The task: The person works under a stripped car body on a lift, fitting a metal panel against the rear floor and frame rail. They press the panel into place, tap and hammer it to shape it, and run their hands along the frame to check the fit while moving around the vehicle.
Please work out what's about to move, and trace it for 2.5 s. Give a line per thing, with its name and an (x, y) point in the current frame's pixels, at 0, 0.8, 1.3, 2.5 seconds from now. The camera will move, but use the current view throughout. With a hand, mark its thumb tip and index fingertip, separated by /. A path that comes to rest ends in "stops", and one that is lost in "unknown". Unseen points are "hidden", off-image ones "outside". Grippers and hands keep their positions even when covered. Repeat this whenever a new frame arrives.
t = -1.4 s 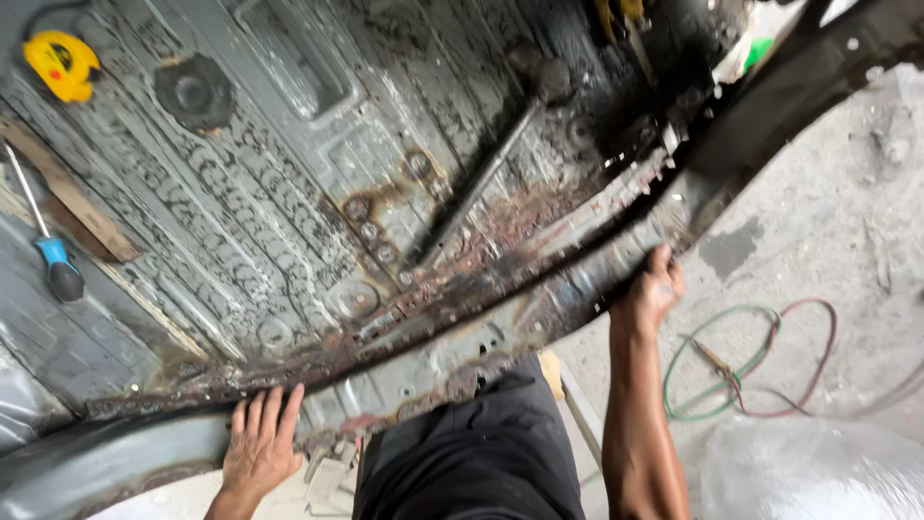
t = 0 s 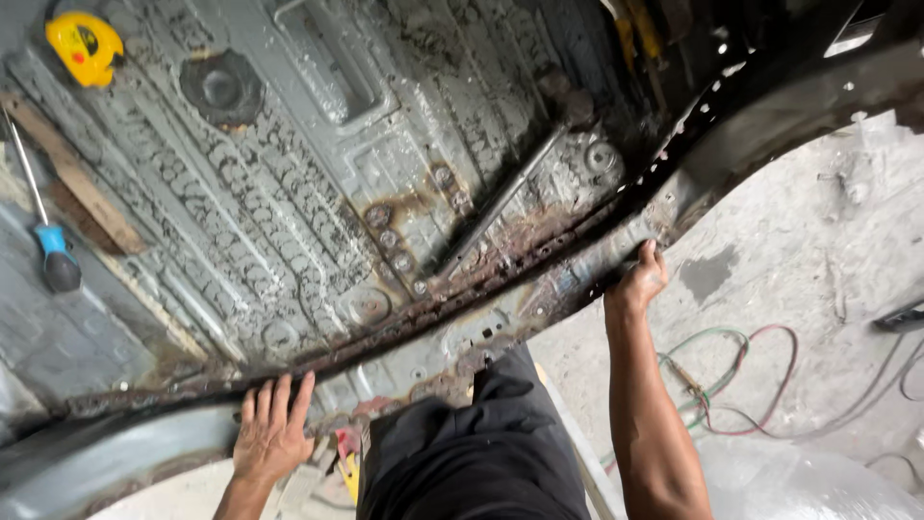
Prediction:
long curved gray metal panel: (479, 337) (477, 326) (515, 295) (506, 315)
left hand: (310, 430)/(312, 370) (321, 414)/(306, 368) (479, 294)/(461, 255) (683, 99)/(664, 95)
right hand: (654, 238)/(641, 236) (651, 231)/(644, 239) (625, 236)/(615, 232) (582, 251)/(566, 259)

